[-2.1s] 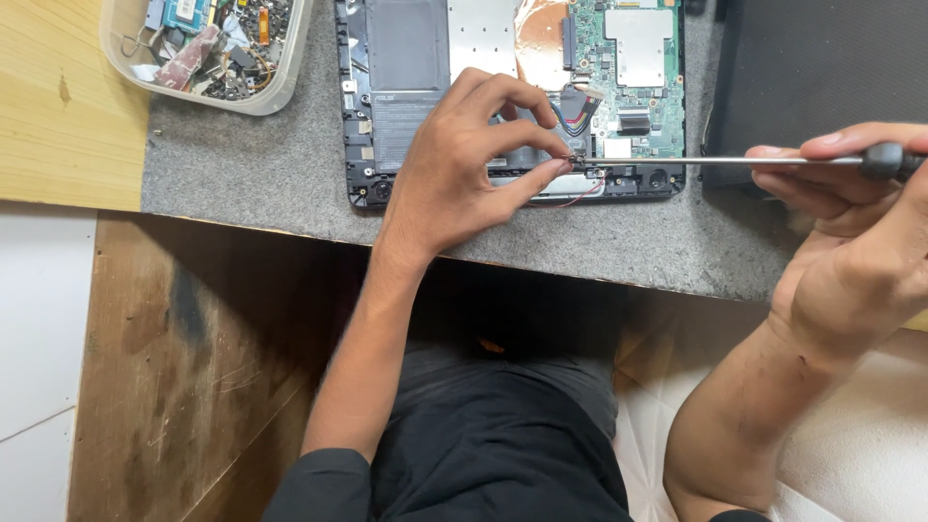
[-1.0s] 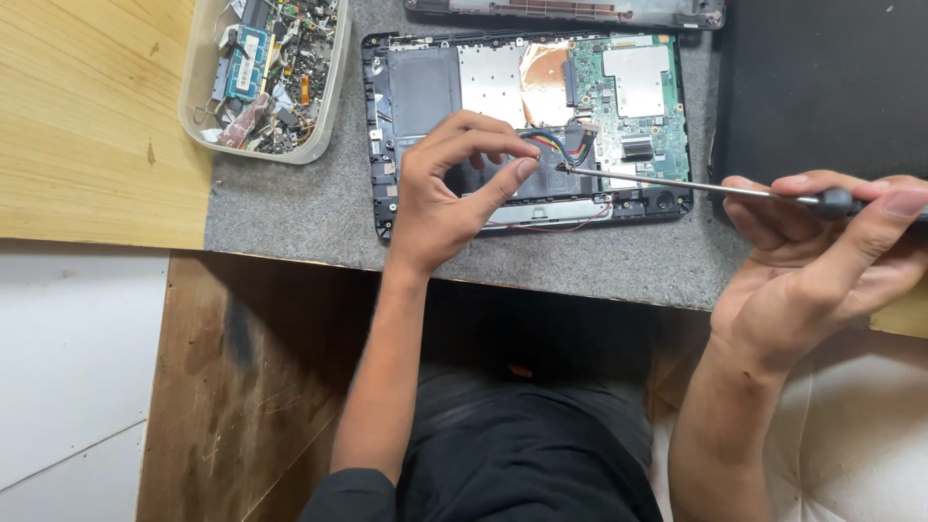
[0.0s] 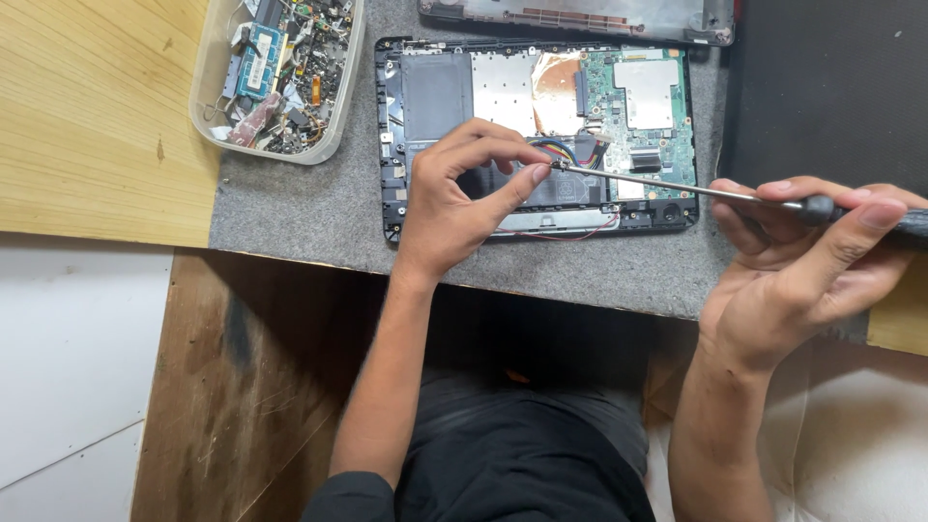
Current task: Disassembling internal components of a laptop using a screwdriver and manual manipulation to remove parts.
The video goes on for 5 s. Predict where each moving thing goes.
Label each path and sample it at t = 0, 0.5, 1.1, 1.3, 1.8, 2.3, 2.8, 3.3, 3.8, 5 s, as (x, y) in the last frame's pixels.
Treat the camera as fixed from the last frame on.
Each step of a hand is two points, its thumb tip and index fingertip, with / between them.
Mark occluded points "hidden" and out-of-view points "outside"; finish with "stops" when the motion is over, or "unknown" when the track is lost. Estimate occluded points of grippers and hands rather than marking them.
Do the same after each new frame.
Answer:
long screwdriver with black handle: (766, 202) (762, 204) (759, 196) (766, 204) (843, 217) (822, 208) (833, 198) (829, 214) (807, 220) (803, 184)
left hand: (543, 170)/(545, 162) (542, 165)/(543, 163) (541, 165)/(544, 159) (547, 174)/(550, 164) (564, 180)/(572, 150) (568, 181)/(574, 154) (580, 192)/(584, 141) (583, 216)/(571, 203) (572, 205)/(564, 208) (577, 207)/(600, 187)
right hand: (887, 207)/(855, 198) (883, 211)/(846, 202) (870, 201)/(839, 198) (881, 204)/(849, 204) outside/(900, 207) outside/(857, 202) outside/(871, 186) outside/(858, 207) outside/(882, 205) (922, 140)/(833, 174)

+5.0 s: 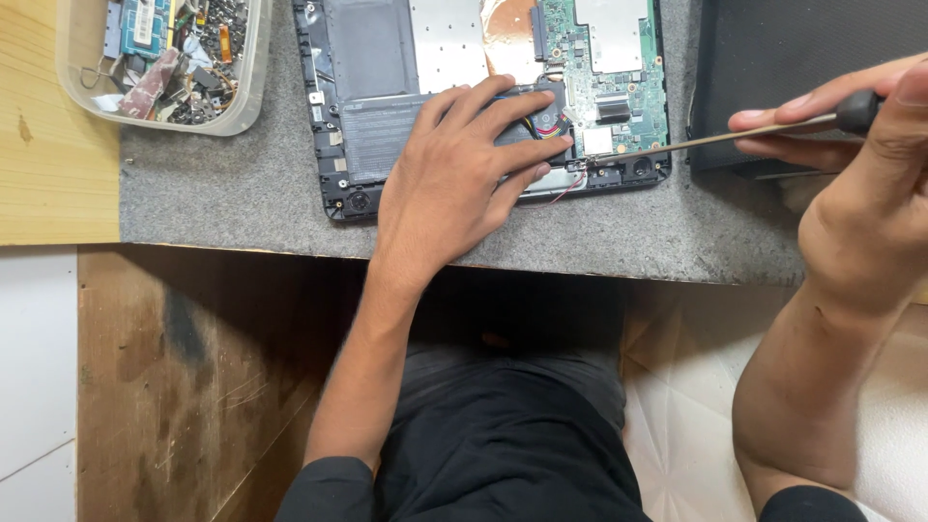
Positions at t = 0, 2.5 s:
right hand: outside/(822, 113) (811, 66)/(896, 65)

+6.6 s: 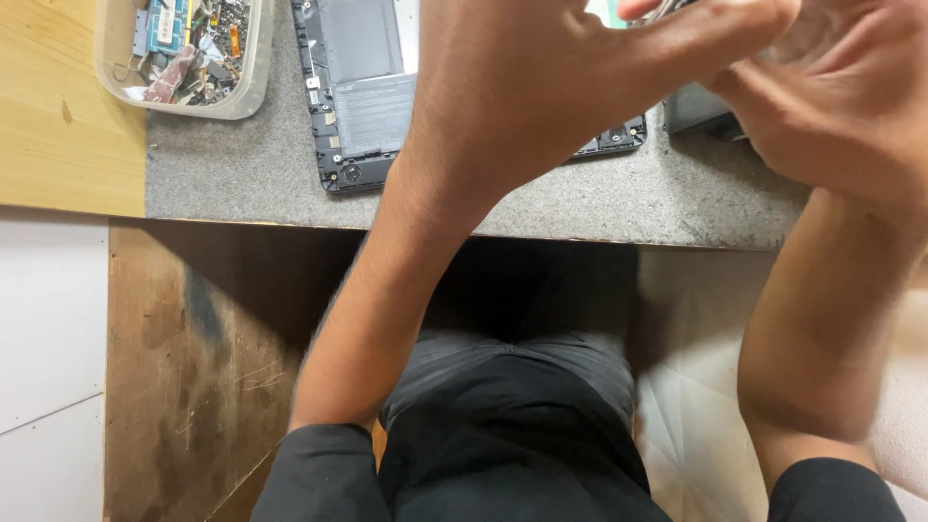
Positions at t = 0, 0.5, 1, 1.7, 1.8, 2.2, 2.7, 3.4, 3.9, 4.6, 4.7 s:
long screwdriver with black handle: hidden hidden (808, 37) (765, 118) (764, 126) (759, 142) (758, 149) (747, 139) (735, 141) (741, 155) (736, 160)

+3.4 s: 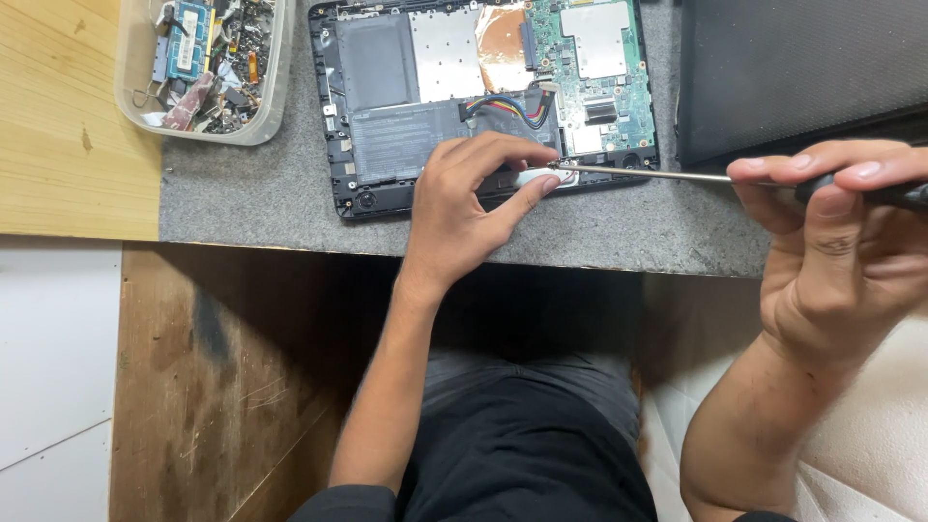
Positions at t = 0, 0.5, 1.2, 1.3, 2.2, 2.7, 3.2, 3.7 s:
long screwdriver with black handle: (768, 181) (758, 186) (763, 198) (758, 203) (758, 209) (757, 214) (758, 216) (741, 214)
left hand: (557, 180)/(554, 163) (528, 156)/(528, 150) (535, 177)/(533, 181) (526, 175)/(525, 176) (537, 175)/(531, 174) (537, 180)/(535, 181) stops
right hand: (832, 173)/(847, 184) (788, 167)/(811, 181) (814, 189)/(831, 191) (794, 195)/(811, 199) (824, 205)/(840, 210) (821, 209)/(835, 216) (810, 213)/(835, 221) (774, 221)/(791, 218)

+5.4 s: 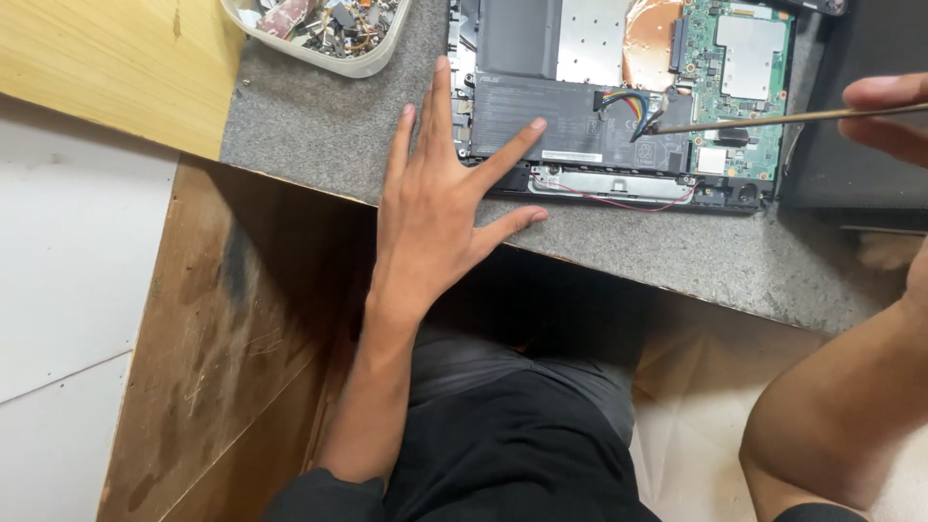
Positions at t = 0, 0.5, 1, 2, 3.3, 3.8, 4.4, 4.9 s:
long screwdriver with black handle: hidden hidden (864, 199) (834, 246) (830, 218) (826, 222) (813, 212) (804, 205)
left hand: (551, 211)/(540, 115) (542, 190)/(541, 119) (571, 193)/(582, 156) (625, 230)/(634, 201) (568, 192)/(562, 166) (567, 193)/(561, 182) (564, 185)/(562, 179) (560, 181)/(562, 178)

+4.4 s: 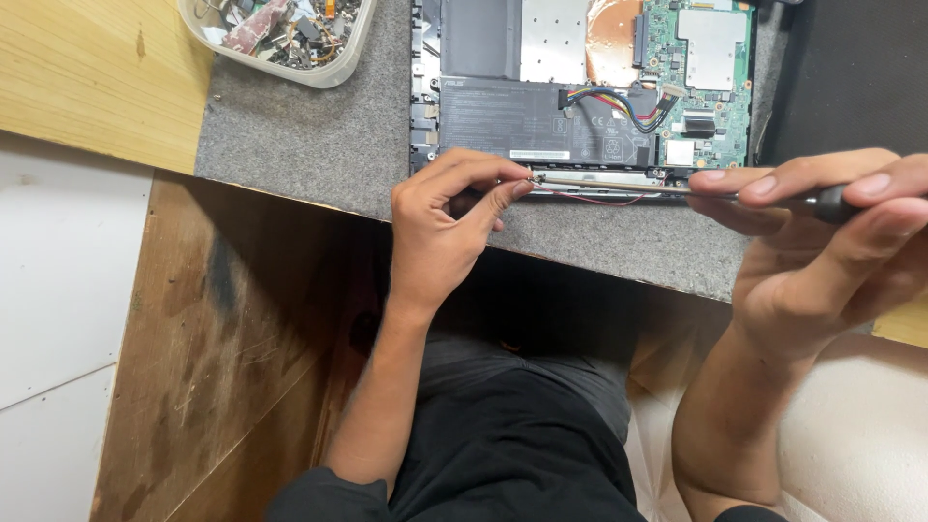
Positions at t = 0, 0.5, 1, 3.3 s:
long screwdriver with black handle: (768, 199) (756, 192) (781, 171) (768, 94)
left hand: (529, 182)/(527, 176) (526, 179)/(528, 175) (494, 146)/(491, 116) unknown
right hand: (913, 216)/(863, 182) (854, 190)/(829, 179) (917, 161)/(863, 132) (693, 122)/(739, 68)

